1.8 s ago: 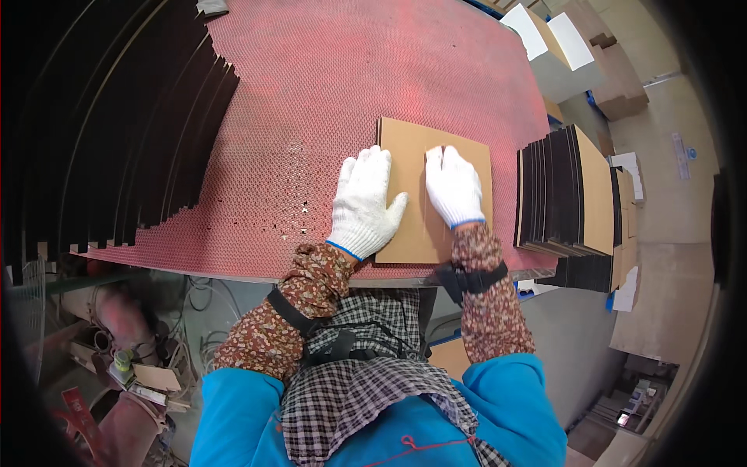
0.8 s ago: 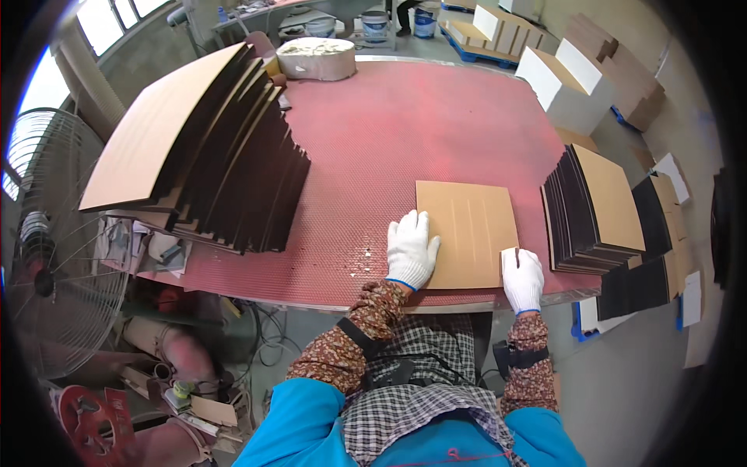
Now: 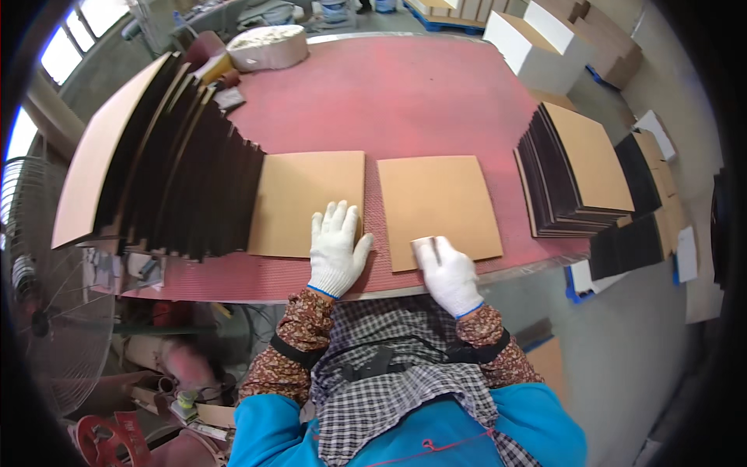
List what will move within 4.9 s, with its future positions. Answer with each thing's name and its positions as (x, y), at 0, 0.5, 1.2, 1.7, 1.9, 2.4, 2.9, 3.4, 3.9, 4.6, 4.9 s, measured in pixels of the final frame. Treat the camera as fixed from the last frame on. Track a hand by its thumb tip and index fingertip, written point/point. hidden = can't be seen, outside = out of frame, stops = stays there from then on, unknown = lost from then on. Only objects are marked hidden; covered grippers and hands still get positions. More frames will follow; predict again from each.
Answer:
small white sanding block: (424, 246) (479, 246) (463, 176) (480, 254) (480, 251) (472, 235) (461, 180) (466, 258) (451, 193) (458, 264) (493, 235)
left hand: (367, 237)/(351, 209) (412, 246)/(396, 216) (412, 251)/(396, 219) (416, 249)/(398, 218) (428, 249)/(411, 217) stops
right hand: (423, 253)/(424, 246) (479, 253)/(483, 247) (462, 175)/(471, 182) (477, 247)/(487, 254) (476, 250)/(486, 258) (469, 231)/(479, 242) (461, 177)/(469, 186) (462, 255)/(473, 265) (448, 192)/(458, 198) (458, 257)/(467, 265) (494, 232)/(495, 236)

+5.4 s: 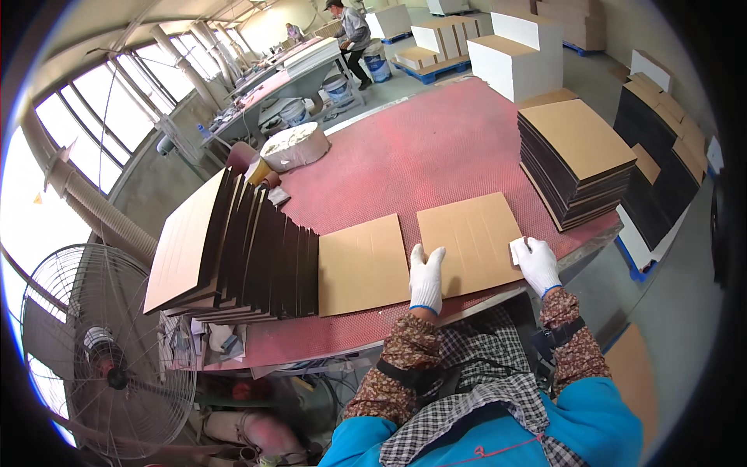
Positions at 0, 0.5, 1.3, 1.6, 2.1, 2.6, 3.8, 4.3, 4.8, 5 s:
small white sanding block: (518, 248) (424, 273) (598, 234) (636, 199) (631, 163) (631, 189) (568, 242) (538, 250) (537, 243) (525, 223)
tan grooved board: (470, 244) (380, 259) (356, 260) (363, 262) stops
stack of tan boards with dark edges: (575, 140) (575, 140) (575, 140) (575, 140) (571, 149) (577, 154) (495, 235) (488, 236) stops
left hand: (441, 247)/(423, 243) (381, 284)/(352, 274) (372, 276)/(348, 270) (404, 258)/(383, 252) (551, 168)/(540, 180) (550, 159)/(542, 168) (428, 232)/(408, 228) (439, 234)/(419, 222) (446, 239)/(427, 220) (447, 241)/(426, 222)
right hand: (517, 238)/(521, 251) (421, 265)/(428, 279) (604, 227)/(593, 227) (644, 198)/(636, 192) (639, 158)/(629, 151) (636, 185)/(627, 178) (571, 236)/(565, 243) (538, 245)/(548, 250) (532, 244)/(546, 245) (521, 221)/(534, 225)

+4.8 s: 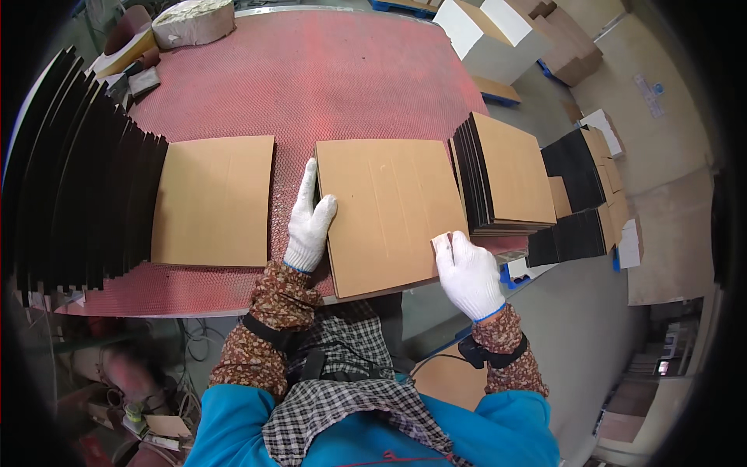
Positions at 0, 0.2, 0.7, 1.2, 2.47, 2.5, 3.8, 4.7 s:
small white sanding block: (441, 244) (434, 214) (416, 152) (401, 138) (406, 147) (406, 147) (417, 154) (432, 265)
left hand: (330, 198)/(313, 162) (331, 201)/(311, 164) (320, 199)/(308, 166) (303, 182)/(307, 161) (314, 192)/(317, 184) (313, 191)/(317, 184) (324, 194)/(315, 160) (333, 195)/(314, 162)
right hand: (435, 244)/(449, 249) (431, 211)/(443, 219) (412, 160)/(416, 168) (398, 155)/(405, 150) (400, 155)/(409, 157) (400, 155)/(409, 157) (416, 163)/(421, 170) (430, 266)/(438, 269)

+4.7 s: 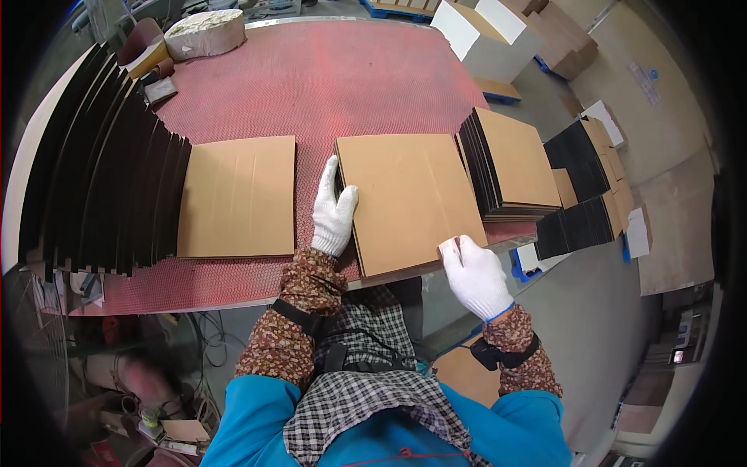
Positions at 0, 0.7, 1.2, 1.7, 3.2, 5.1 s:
small white sanding block: (448, 249) (418, 151) (442, 245) (416, 216) (465, 223) (468, 253)
tan grooved board: (409, 201) (409, 201) (409, 201) (409, 201) (408, 197) (237, 201)
left hand: (352, 189)/(332, 160) (356, 192)/(334, 164) (354, 189)/(332, 162) (356, 192)/(332, 164) (348, 227)/(332, 203) (357, 202)/(333, 168)
right hand: (447, 249)/(454, 252) (417, 149)/(426, 158) (439, 238)/(450, 247) (412, 213)/(424, 222) (465, 220)/(465, 229) (463, 255)/(465, 253)

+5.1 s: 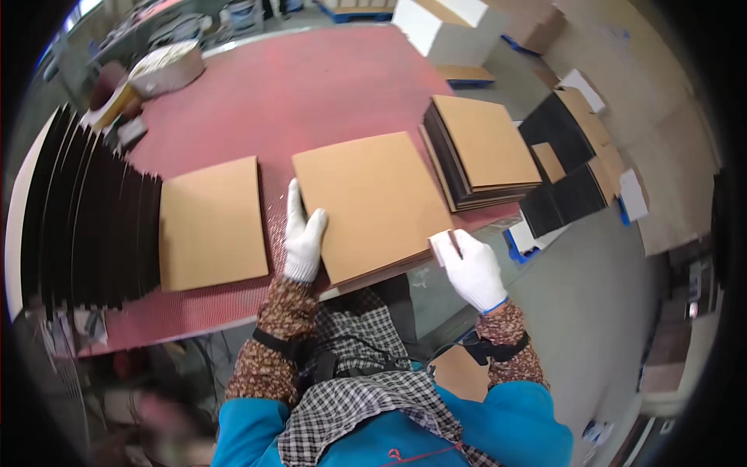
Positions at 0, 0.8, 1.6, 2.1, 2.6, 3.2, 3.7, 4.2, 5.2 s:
small white sanding block: (441, 244) (396, 174) (407, 243) (375, 172) (390, 206) (373, 212) (348, 165) (407, 246) (283, 254)
tan grooved board: (371, 207) (371, 207) (371, 207) (371, 207) (371, 207) (371, 207) (371, 207) (371, 207) (232, 225)
right hand: (436, 247)/(438, 244) (393, 171)/(406, 179) (405, 241)/(420, 246) (374, 170)/(387, 177) (387, 203)/(403, 210) (369, 211)/(385, 217) (348, 165)/(359, 169) (406, 246)/(415, 250) (283, 257)/(287, 253)

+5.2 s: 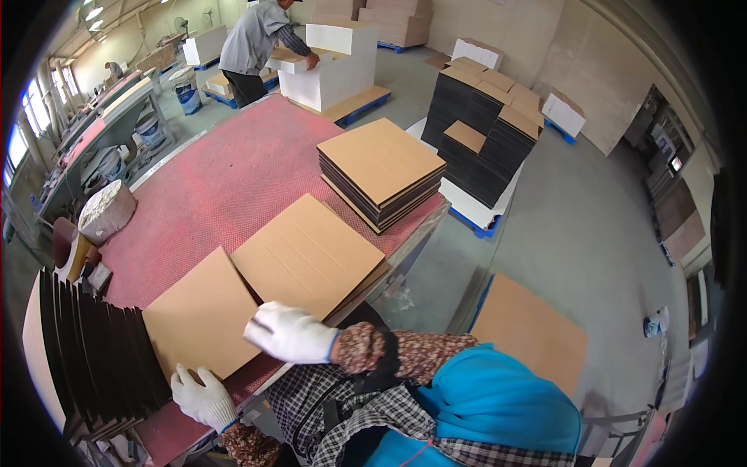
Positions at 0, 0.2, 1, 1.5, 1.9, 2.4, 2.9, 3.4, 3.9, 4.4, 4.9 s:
small white sanding block: (254, 329) (243, 345) (240, 354) (349, 298) (378, 275) (383, 271) (365, 264) (323, 230) (336, 241) (349, 274) (290, 223)
tan grooved board: (208, 321) (196, 327) (190, 331) stops
left hand: (197, 370)/(179, 368) (206, 373)/(188, 364) (211, 358)/(196, 344) (267, 297)/(239, 279) (270, 300)/(245, 283) (278, 295)/(249, 281) (280, 298)/(254, 284) (282, 301)/(255, 286) unknown
right hand: (254, 331)/(258, 327) (249, 356)/(242, 346) (240, 359)/(248, 354) (347, 298)/(360, 299) (374, 283)/(380, 274) (383, 273)/(383, 267) (360, 268)/(374, 264) (320, 229)/(334, 229) (332, 240)/(346, 241) (343, 275)/(358, 273) (288, 222)/(302, 220)

